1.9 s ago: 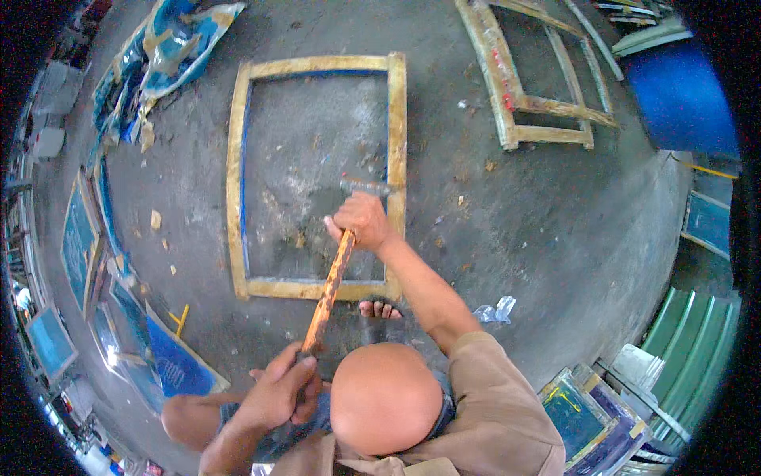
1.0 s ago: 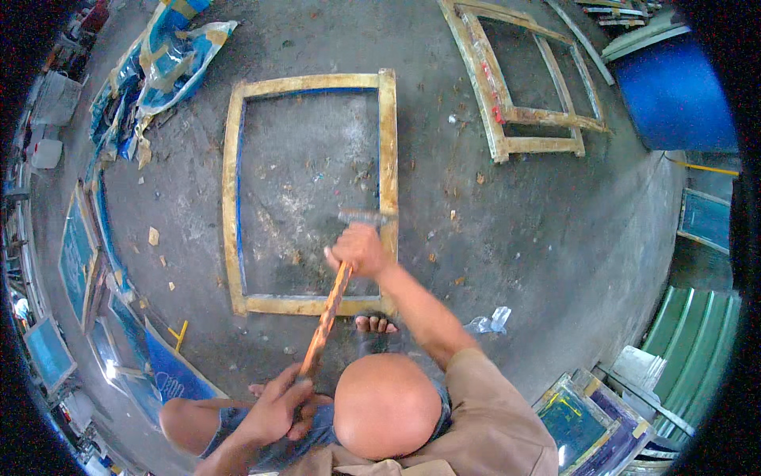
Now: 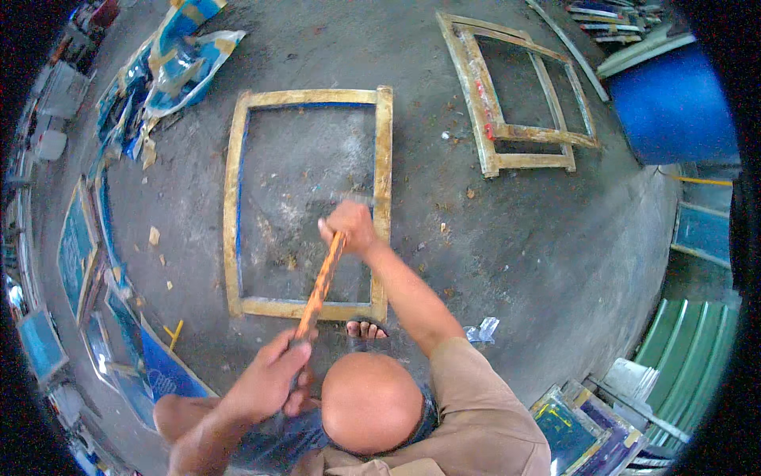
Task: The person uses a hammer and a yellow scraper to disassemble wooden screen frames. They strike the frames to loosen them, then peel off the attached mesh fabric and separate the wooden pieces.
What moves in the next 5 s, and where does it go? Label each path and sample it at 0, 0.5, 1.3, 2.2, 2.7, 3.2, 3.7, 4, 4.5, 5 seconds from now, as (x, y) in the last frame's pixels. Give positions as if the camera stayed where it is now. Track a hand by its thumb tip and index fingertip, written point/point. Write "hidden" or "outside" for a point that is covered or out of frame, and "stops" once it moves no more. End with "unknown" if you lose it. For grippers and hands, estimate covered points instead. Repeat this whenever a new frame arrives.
long orange-handled scraper: (320, 292) (315, 285) (310, 244) (310, 207) (324, 189) (339, 155) (311, 169) (318, 162) (325, 149) (326, 157)
left hand: (307, 349)/(314, 339) (301, 330)/(312, 325) (295, 297)/(308, 291) (299, 220)/(315, 232) (318, 195)/(331, 207) (339, 157)/(347, 164) (295, 176)/(310, 179) (309, 175)/(315, 187) (324, 164)/(329, 176) (317, 159)/(324, 172)
right hand: (322, 223)/(342, 234) (320, 212)/(339, 221) (311, 189)/(331, 198) (316, 147)/(334, 156) (321, 141)/(336, 146) (331, 112)/(347, 118) (327, 127)/(345, 136) (322, 117)/(341, 124) (325, 110)/(341, 115) (324, 130)/(338, 132)

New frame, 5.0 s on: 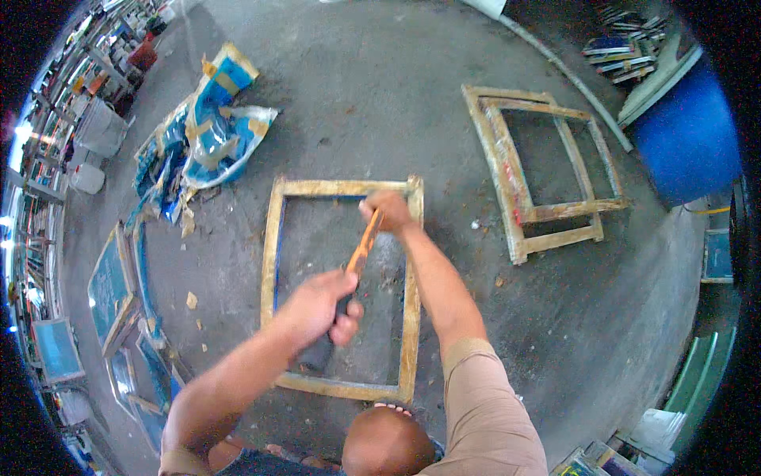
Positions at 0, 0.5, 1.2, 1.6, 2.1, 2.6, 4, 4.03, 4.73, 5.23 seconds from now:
long orange-handled scraper: (359, 256) (344, 290) (338, 436) (333, 443) (351, 440) (136, 397) (243, 401) (245, 406) (252, 395) (232, 391)
bare wooden frame with blue inner edge: (342, 283) (342, 283) (342, 283) (342, 283) (342, 283) (338, 286) (485, 203) (496, 197) (510, 156) (510, 156)
left hand: (349, 274)/(356, 284) (335, 316)/(340, 320) outside/(318, 469) outside/(316, 464) outside/(331, 460) (161, 432)/(153, 413) (260, 423)/(266, 416) (264, 429)/(269, 422) (296, 443)/(296, 440) (266, 431)/(263, 427)
right hand: (357, 220)/(371, 221) (348, 235)/(363, 240) (348, 384)/(361, 391) (345, 384)/(358, 391) (370, 386)/(381, 392) (361, 382)/(347, 364) (531, 292)/(514, 296) (535, 276)/(521, 280) (421, 319)/(423, 304) (314, 299)/(306, 286)

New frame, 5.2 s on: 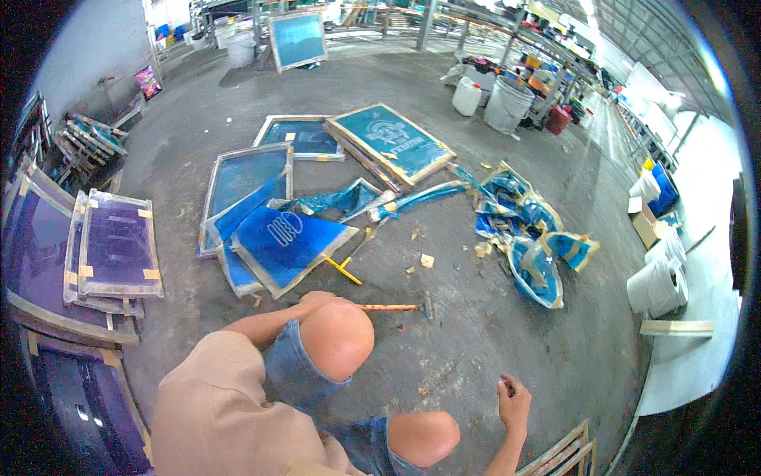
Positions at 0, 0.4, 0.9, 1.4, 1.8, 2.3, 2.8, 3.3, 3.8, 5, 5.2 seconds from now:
long orange-handled scraper: (371, 307) (339, 283) (354, 266) stops
teal mesh screen frame with white logo: (390, 142) (390, 142) (377, 136) (403, 148) (445, 303) (459, 368) (463, 351) (463, 333) (447, 339) (446, 317) (450, 317)
left hand: (329, 337)/(322, 328) (327, 303)/(322, 296) (414, 178)/(416, 191) (425, 193)/(424, 197) (368, 379)/(368, 382) (395, 287)/(397, 285) (394, 294)/(387, 294) (382, 285)/(366, 286) (368, 299)/(353, 298) (470, 364)/(456, 365) (434, 361)/(422, 359)
right hand: (499, 386)/(503, 377) (476, 376)/(480, 371) (460, 434)/(467, 435) (472, 385)/(471, 387) (476, 381)/(467, 381) (474, 452)/(471, 460) (471, 451)/(469, 456) (478, 431)/(472, 441) (472, 423)/(479, 433) (415, 360)/(430, 358) (438, 334)/(443, 341)

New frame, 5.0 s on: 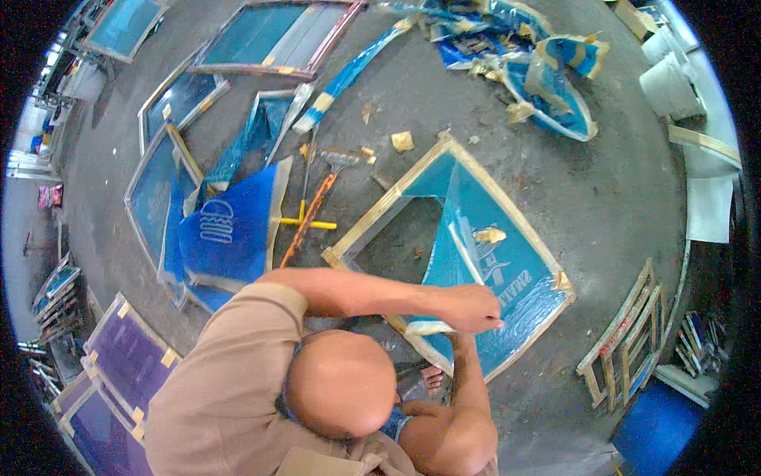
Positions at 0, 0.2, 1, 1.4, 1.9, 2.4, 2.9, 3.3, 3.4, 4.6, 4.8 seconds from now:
long orange-handled scraper: (301, 234) (301, 234) (301, 234) (301, 234) (306, 248) (303, 233) (383, 234) stops
teal mesh screen frame with white logo: (452, 256) (456, 259) (651, 105) (603, 247) (512, 244) (510, 281) (491, 310) (486, 332) stops
yellow T-handle wrench: (302, 209) (302, 209) (302, 209) (302, 209) (302, 209) (302, 209) (301, 205) (412, 240) (519, 294) (538, 321) (555, 324)
left hand: (496, 331)/(479, 326) (449, 333)/(435, 324) (583, 111)/(533, 89) (530, 194)/(544, 196) (326, 214)/(320, 205) (319, 252)/(309, 246) (300, 198)/(294, 193) (407, 200)/(462, 183) (505, 238)/(543, 225) (532, 300)/(528, 253) (525, 294)/(540, 264)
right hand: (433, 301)/(452, 283) (449, 272)/(460, 266) (652, 238)/(653, 233) (629, 377)/(654, 388) (469, 320)/(480, 309) (466, 344)/(478, 341) (416, 334)/(435, 323) (485, 285)/(524, 265) (508, 260)/(545, 237) (512, 278)/(524, 256) (538, 312)/(558, 273)

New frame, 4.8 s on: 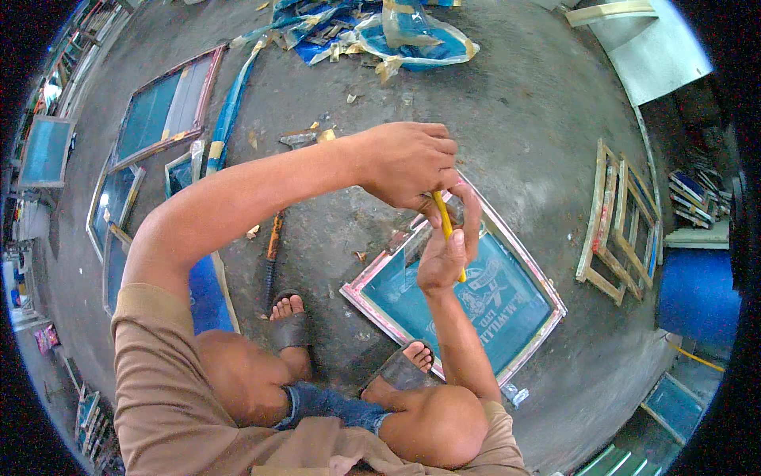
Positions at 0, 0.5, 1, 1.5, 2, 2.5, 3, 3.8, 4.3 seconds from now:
yellow T-handle wrench: (446, 226) (422, 210) (427, 233) (413, 252) (428, 236) (422, 225) (460, 232) (429, 254) (395, 266)
left hand: (437, 224)/(438, 187) (422, 273)/(399, 256) (495, 178)/(485, 163) (494, 173)/(499, 143) (468, 203)/(475, 181) (487, 195)/(488, 170) (445, 193)/(406, 179) (413, 255)/(403, 226) (410, 290)/(396, 273)
right hand: (457, 234)/(463, 186) (425, 153)/(386, 196) (423, 207)/(408, 203) (407, 223)/(401, 239) (419, 208)/(418, 219) (418, 196)/(417, 210) (473, 200)/(448, 229) (425, 256)/(428, 225) (408, 179)/(412, 229)

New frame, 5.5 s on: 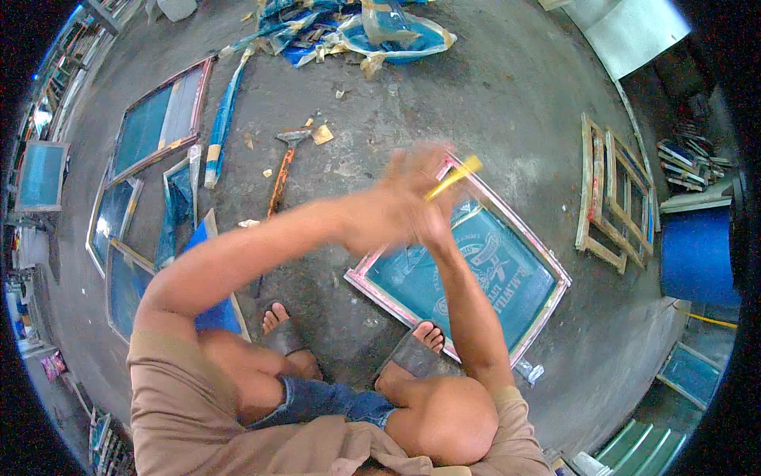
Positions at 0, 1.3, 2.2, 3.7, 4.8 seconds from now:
teal mesh screen frame with white logo: (461, 271) (461, 271) (484, 256) (553, 215) (421, 175)
yellow T-handle wrench: (435, 190) (402, 230) (295, 216) (405, 137) (326, 259)
left hand: (440, 215)/(468, 182) (386, 149)/(385, 197) (320, 200)/(315, 207) (403, 132)/(403, 128) (349, 225)/(348, 223)
right hand: (394, 189)/(390, 181) (392, 212)/(399, 220) (537, 199)/(549, 185) (568, 194)/(590, 188) (446, 250)/(442, 255)

